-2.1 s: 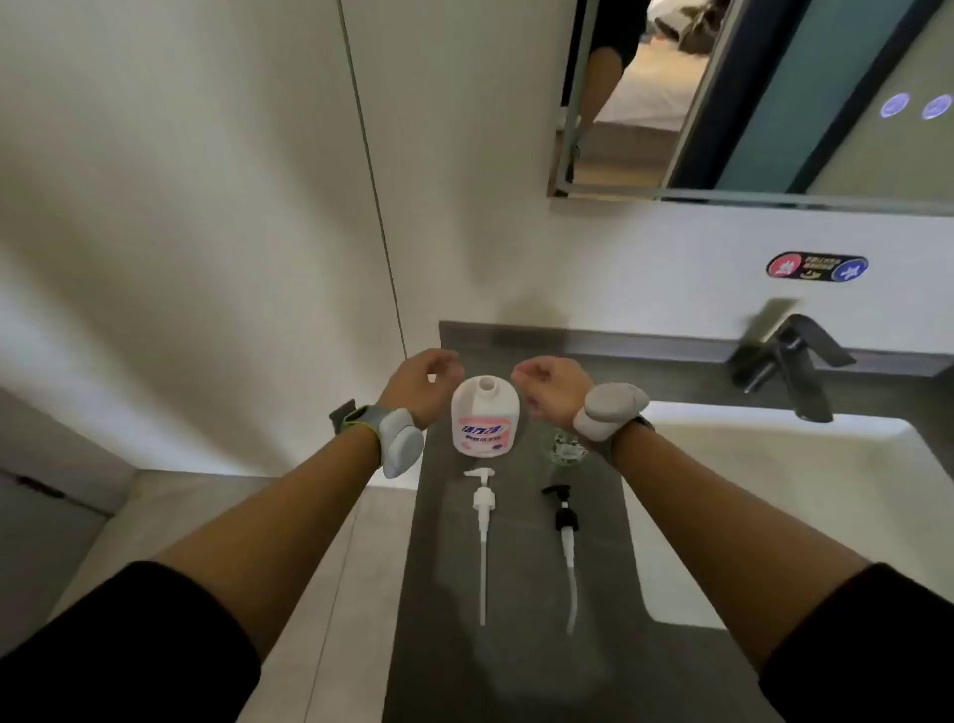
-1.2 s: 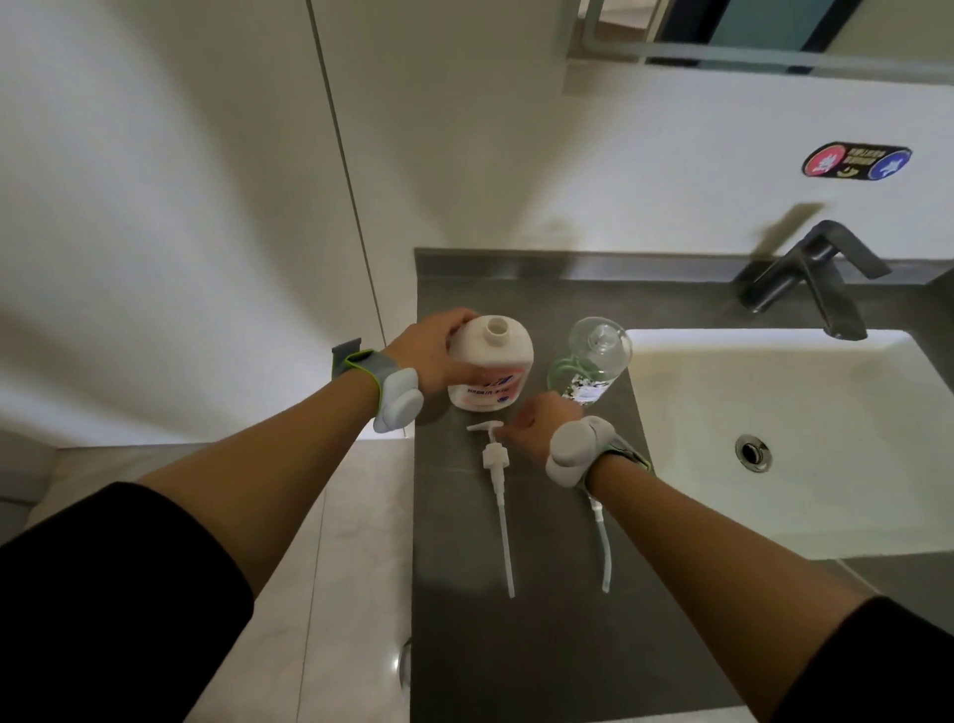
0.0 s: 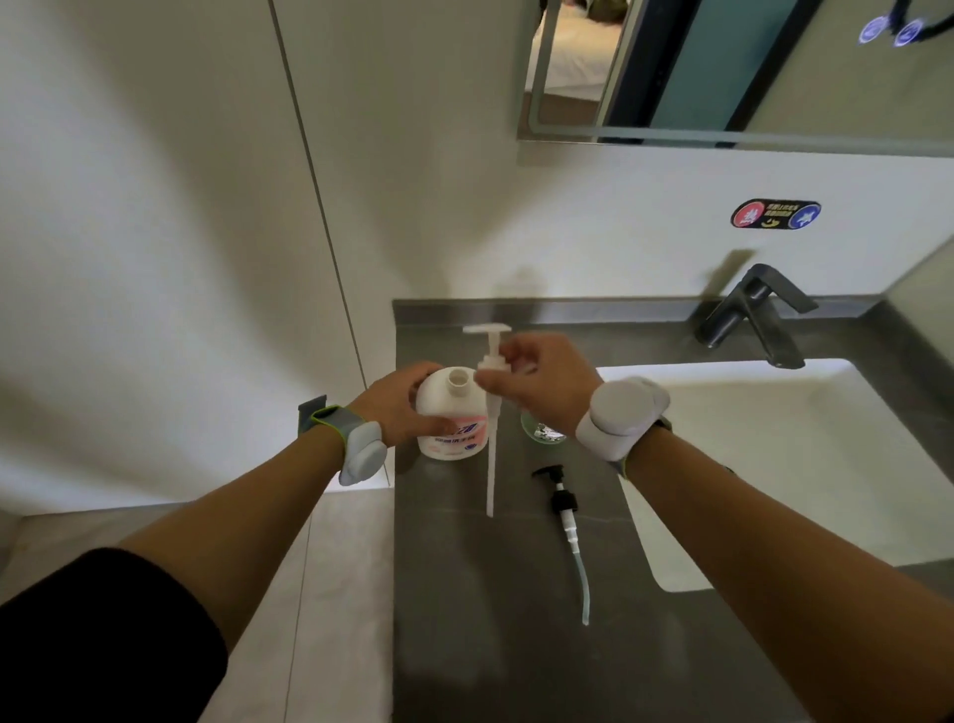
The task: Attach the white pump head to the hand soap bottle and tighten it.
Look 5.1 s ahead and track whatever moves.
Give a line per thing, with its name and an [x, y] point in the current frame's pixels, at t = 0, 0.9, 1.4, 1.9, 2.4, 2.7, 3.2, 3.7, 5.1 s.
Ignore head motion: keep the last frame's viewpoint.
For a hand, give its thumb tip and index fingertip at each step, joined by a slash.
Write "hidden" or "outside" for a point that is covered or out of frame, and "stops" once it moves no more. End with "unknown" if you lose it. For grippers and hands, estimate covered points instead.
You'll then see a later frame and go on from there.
white hand soap bottle with pink label: [452, 414] [467, 426] stops
white pump head with tube: [493, 373] [480, 342] [471, 384] stops
left hand: [459, 425]/[453, 377] [485, 434]/[469, 385] stops
right hand: [472, 373]/[485, 362] [468, 352]/[461, 330] [459, 399]/[460, 374] [467, 403]/[463, 370] [478, 397]/[473, 366] [487, 402]/[464, 365] [456, 408]/[467, 367] [468, 408]/[472, 372] [453, 404]/[467, 370]

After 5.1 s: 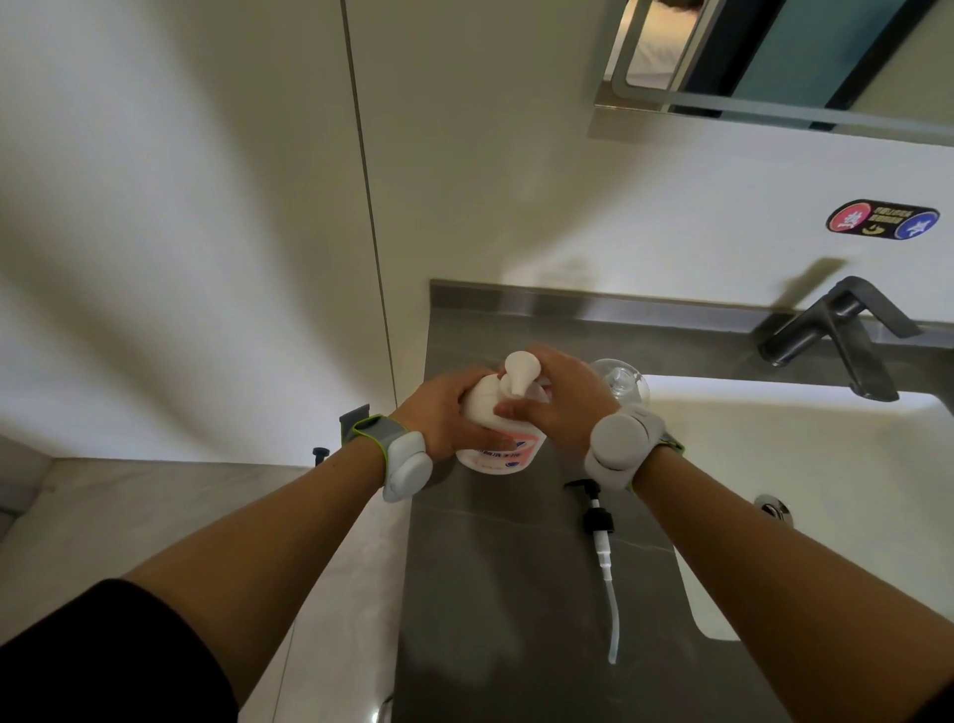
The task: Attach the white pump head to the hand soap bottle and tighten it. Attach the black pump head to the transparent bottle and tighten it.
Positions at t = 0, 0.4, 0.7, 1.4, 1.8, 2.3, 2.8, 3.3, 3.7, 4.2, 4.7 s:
white hand soap bottle with pink label: [499, 426] [497, 426] [500, 427] [497, 411] [491, 344] [498, 318] stops
white pump head with tube: [516, 383] [515, 384] [520, 382] [519, 360] [503, 296] [509, 268] [507, 265] [516, 266] stops
transparent bottle: [613, 395] [613, 395] [613, 395] [613, 395] [613, 395] [613, 395] [613, 395] [613, 395] [603, 409] [559, 443] [544, 465]
black pump head with tube: [598, 523] [598, 523] [598, 523] [598, 523] [598, 523] [598, 523] [598, 523] [598, 523] [598, 523] [595, 525] [623, 469]
left hand: [516, 434]/[507, 385] [518, 438]/[509, 388] [522, 435]/[511, 390] [516, 419]/[503, 373] [507, 347]/[490, 298] [515, 318]/[497, 277] [511, 296]/[472, 253] [624, 397]/[591, 343] [618, 428]/[588, 367] [585, 452]/[541, 394] [565, 475]/[522, 416]
right hand: [490, 402]/[507, 365] [487, 402]/[512, 365] [489, 386]/[505, 345] [489, 359]/[506, 318] [536, 287]/[531, 322] [537, 278]/[523, 290] [567, 291]/[556, 292] [639, 333]/[623, 342] [653, 388]/[636, 385] [571, 523]/[568, 493] [606, 469]/[634, 479]

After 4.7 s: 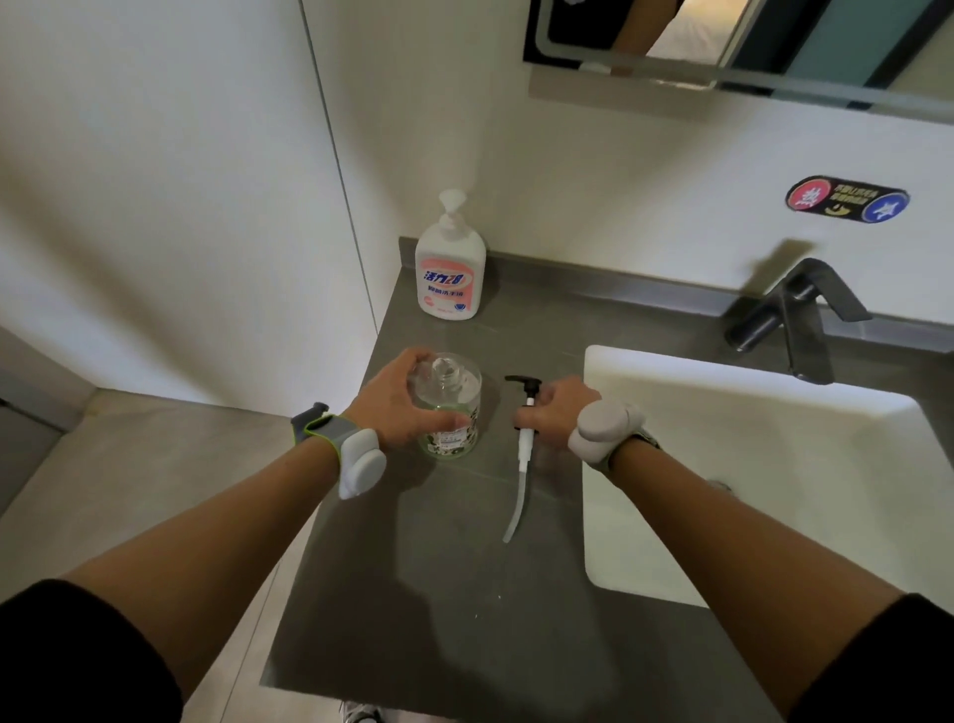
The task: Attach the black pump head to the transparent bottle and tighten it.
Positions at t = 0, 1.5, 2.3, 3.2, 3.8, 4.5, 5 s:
transparent bottle: [447, 404] [519, 421] stops
black pump head with tube: [528, 419] [528, 387] stops
left hand: [466, 416]/[440, 361] [525, 444]/[524, 382] [525, 442]/[529, 379] stops
right hand: [513, 418]/[537, 429] [527, 402]/[512, 376] [512, 410]/[515, 373] [516, 408]/[529, 382] [516, 406]/[523, 382] [514, 403]/[528, 383] [502, 402]/[528, 378]

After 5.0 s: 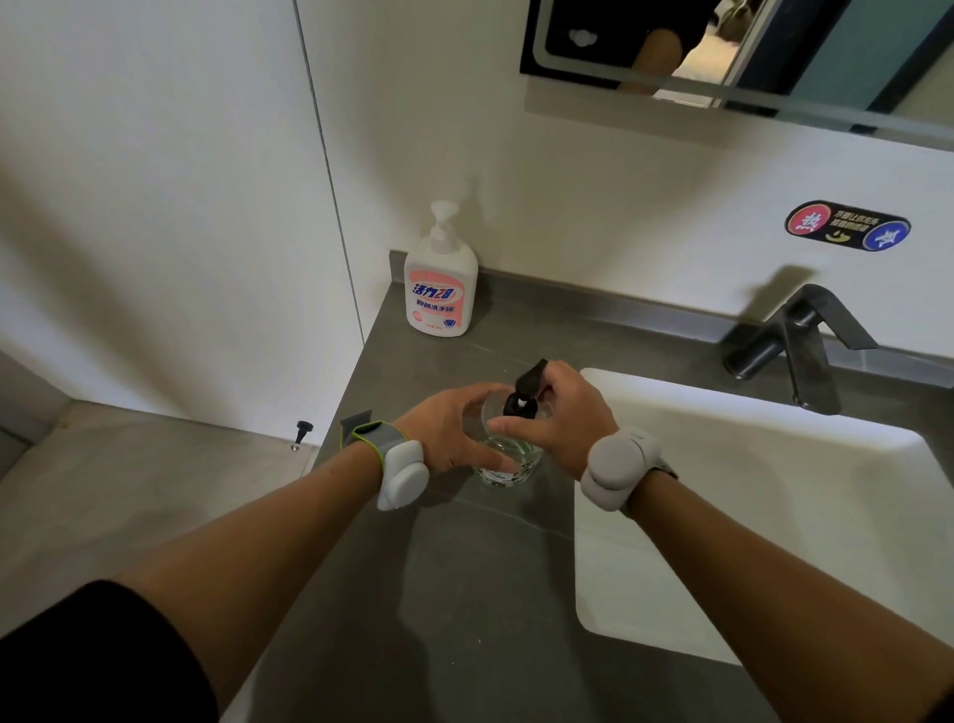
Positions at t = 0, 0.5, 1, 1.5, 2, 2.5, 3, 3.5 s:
transparent bottle: [511, 438] [511, 441] [510, 440] [515, 440] [506, 394] [518, 333] [524, 309] [527, 307]
black pump head with tube: [522, 404] [523, 404] [522, 403] [526, 401] [510, 357] [528, 302] [535, 282] [535, 277]
left hand: [515, 460]/[527, 396] [517, 462]/[527, 394] [519, 459]/[528, 395] [522, 460]/[523, 395] [520, 411]/[500, 352] [534, 344]/[516, 297] [538, 316]/[520, 277] [530, 333]/[507, 293]
right hand: [491, 416]/[520, 392] [505, 421]/[512, 397] [502, 422]/[525, 399] [497, 415]/[532, 396] [504, 382]/[529, 325] [537, 319]/[542, 295] [545, 301]/[551, 281] [554, 315]/[565, 302]

